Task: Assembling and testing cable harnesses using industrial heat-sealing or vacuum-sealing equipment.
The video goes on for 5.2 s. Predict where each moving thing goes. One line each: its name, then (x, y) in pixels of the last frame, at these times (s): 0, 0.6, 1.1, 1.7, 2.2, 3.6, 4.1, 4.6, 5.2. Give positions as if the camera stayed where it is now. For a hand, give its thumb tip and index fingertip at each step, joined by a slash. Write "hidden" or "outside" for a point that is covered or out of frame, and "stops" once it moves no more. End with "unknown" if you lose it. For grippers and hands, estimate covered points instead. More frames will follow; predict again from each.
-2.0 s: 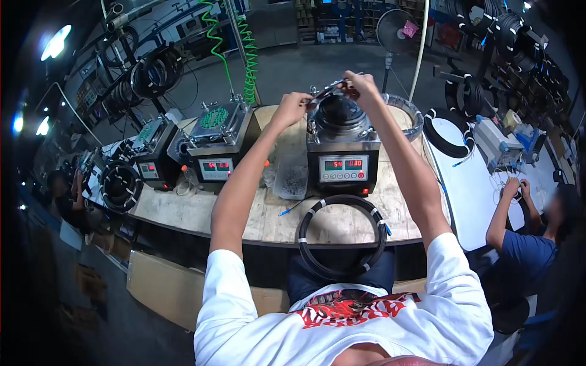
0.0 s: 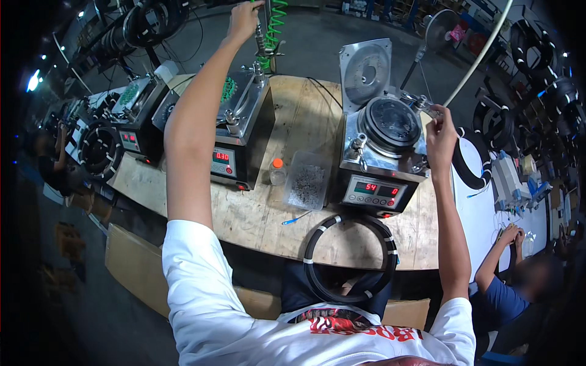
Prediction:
metal spray gun on green hose: (260, 38) (326, 31) (419, 50) (421, 103) (438, 100) (428, 70) (443, 58) (452, 90) (452, 108)
left hand: (257, 14)/(263, 4) outside (418, 17)/(420, 10) (352, 87)/(343, 73) (373, 116)/(354, 82) (358, 109)/(352, 87) (362, 112)/(360, 89) (395, 121)/(400, 102) (386, 131)/(407, 125)
right hand: (433, 125)/(434, 110) (422, 109)/(428, 97) (414, 69)/(411, 55) (412, 92)/(394, 77) (430, 96)/(414, 81) (417, 65)/(405, 56) (433, 50)/(422, 44) (442, 82)/(430, 77) (444, 102)/(432, 93)

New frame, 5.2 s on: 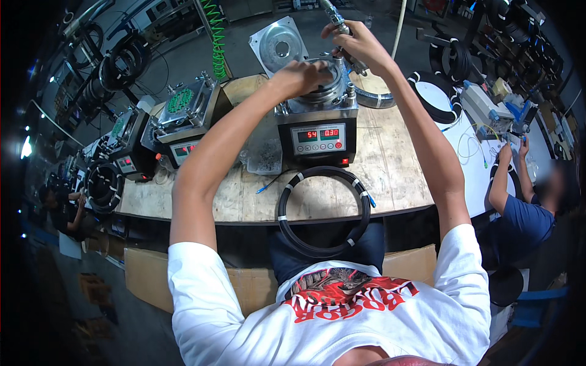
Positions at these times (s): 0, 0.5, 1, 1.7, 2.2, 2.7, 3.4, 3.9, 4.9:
metal spray gun on green hose: (347, 41) (322, 55) (319, 51) (315, 47) (353, 31) (358, 29) (238, 38) (216, 57) hidden
round black polishing pad: (320, 73) (270, 51) (266, 50) (275, 48) (319, 76) (318, 75) stops
left hand: (314, 86)/(329, 75) (270, 63)/(272, 49) (267, 60)/(261, 41) (276, 60)/(269, 42) (313, 85)/(318, 76) (312, 86)/(318, 74) (236, 10)/outside (211, 39)/(214, 28) (250, 130)/(222, 121)
right hand: (335, 39)/(325, 38) (313, 54)/(304, 52) (313, 49)/(303, 47) (308, 53)/(300, 51) (345, 35)/(334, 33) (343, 31)/(337, 28) (314, 46)/(306, 40) (337, 64)/(332, 52) (340, 56)/(336, 49)

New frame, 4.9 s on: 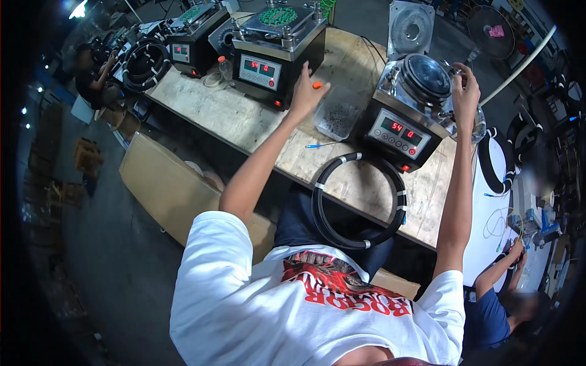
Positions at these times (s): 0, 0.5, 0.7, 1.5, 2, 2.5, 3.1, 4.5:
small clear bottle with orange cap: (316, 93) (334, 66) (383, 32) (459, 86) (433, 56) (449, 75) (463, 53) hidden
left hand: (333, 85)/(307, 60) (339, 72)/(330, 59) (385, 44)/(371, 23) (402, 43)/(396, 22) (396, 52)/(401, 27) (393, 51)/(399, 29) (443, 52)/(438, 40) (339, 71)/(323, 47)
right hand: (458, 76)/(457, 66) (452, 76)/(453, 67) (443, 72)/(446, 60) (466, 81)/(458, 66) (427, 49)/(426, 47) (451, 74)/(442, 67) (443, 59)/(456, 49) (458, 72)/(459, 63)

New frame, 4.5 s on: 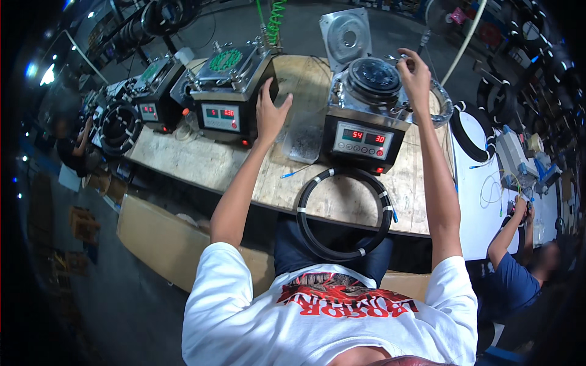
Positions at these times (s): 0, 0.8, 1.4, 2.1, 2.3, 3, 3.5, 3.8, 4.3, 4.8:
square metal polishing fixture plate with blue ring: (347, 38) (384, 51) (374, 63) (372, 76) stops
left hand: (292, 96)/(271, 78) (349, 57)/(371, 38) (345, 56)/(339, 48) (342, 70)/(327, 51) (338, 90)/(328, 57) (361, 54)/(364, 43) (306, 96)/(307, 91) (286, 176)/(288, 169) (296, 180)/(296, 173) (340, 171)/(337, 164)
right hand: (403, 60)/(402, 52) (394, 44)/(393, 54) (401, 68)/(404, 58) (401, 82)/(403, 77) (402, 94)/(405, 79) (387, 61)/(389, 54) (418, 133)/(415, 124) (396, 209)/(396, 202) (396, 199)/(399, 191) (360, 175)/(360, 168)

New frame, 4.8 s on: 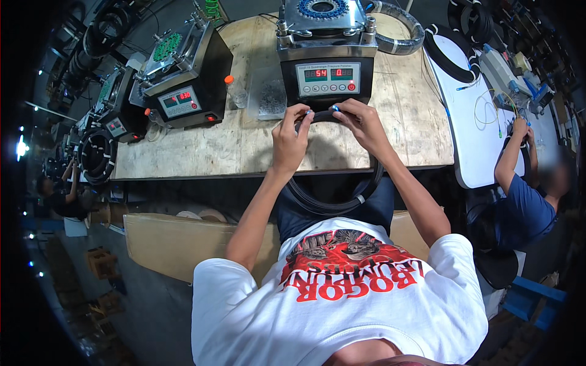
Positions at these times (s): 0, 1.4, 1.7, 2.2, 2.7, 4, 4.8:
coiled black cable with blue connectors: (331, 162) (329, 166) (332, 164) (316, 169) (312, 171) (326, 163) (333, 164)
left hand: (312, 117)/(306, 110) (328, 99)/(328, 92) (329, 97)/(329, 92) (287, 90)/(288, 88) (276, 110)/(283, 102) (291, 91)/(294, 86) unknown
right hand: (335, 116)/(334, 109) (335, 104)/(327, 94) (332, 100)/(324, 93) (349, 96)/(341, 97) (359, 97)/(350, 97) (351, 102)/(342, 100) (339, 111)/(333, 100)

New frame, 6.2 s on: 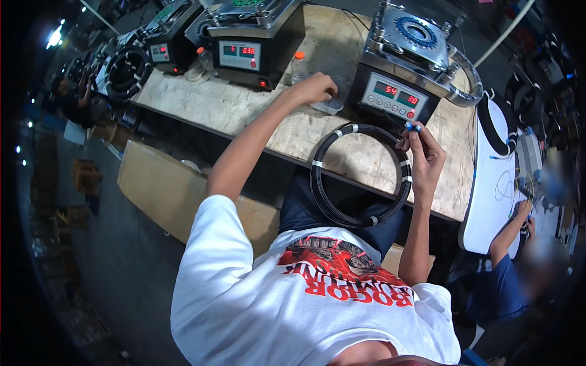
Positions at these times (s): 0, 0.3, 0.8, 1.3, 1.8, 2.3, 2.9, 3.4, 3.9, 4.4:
coiled black cable with blue connectors: (361, 175) (359, 176) (360, 175) (362, 176) (371, 176) (372, 181) (372, 180) (373, 180) (372, 179) (365, 174)
left hand: (329, 99)/(335, 94) (330, 104)/(338, 98) (329, 99)/(332, 94) (338, 96)/(337, 94) (383, 87)/(383, 85) (394, 108)/(399, 107) (395, 110)/(399, 109) (399, 116)/(404, 113) (372, 113)/(378, 112) (344, 120)/(348, 118)
right hand: (411, 134)/(408, 123) (416, 135)/(413, 123) (415, 135)/(412, 123) (415, 135)/(412, 124) (405, 132)/(401, 122) (394, 127)/(395, 118) (396, 127)/(396, 115) (400, 129)/(399, 118) (397, 148)/(392, 138) (399, 180)/(391, 169)

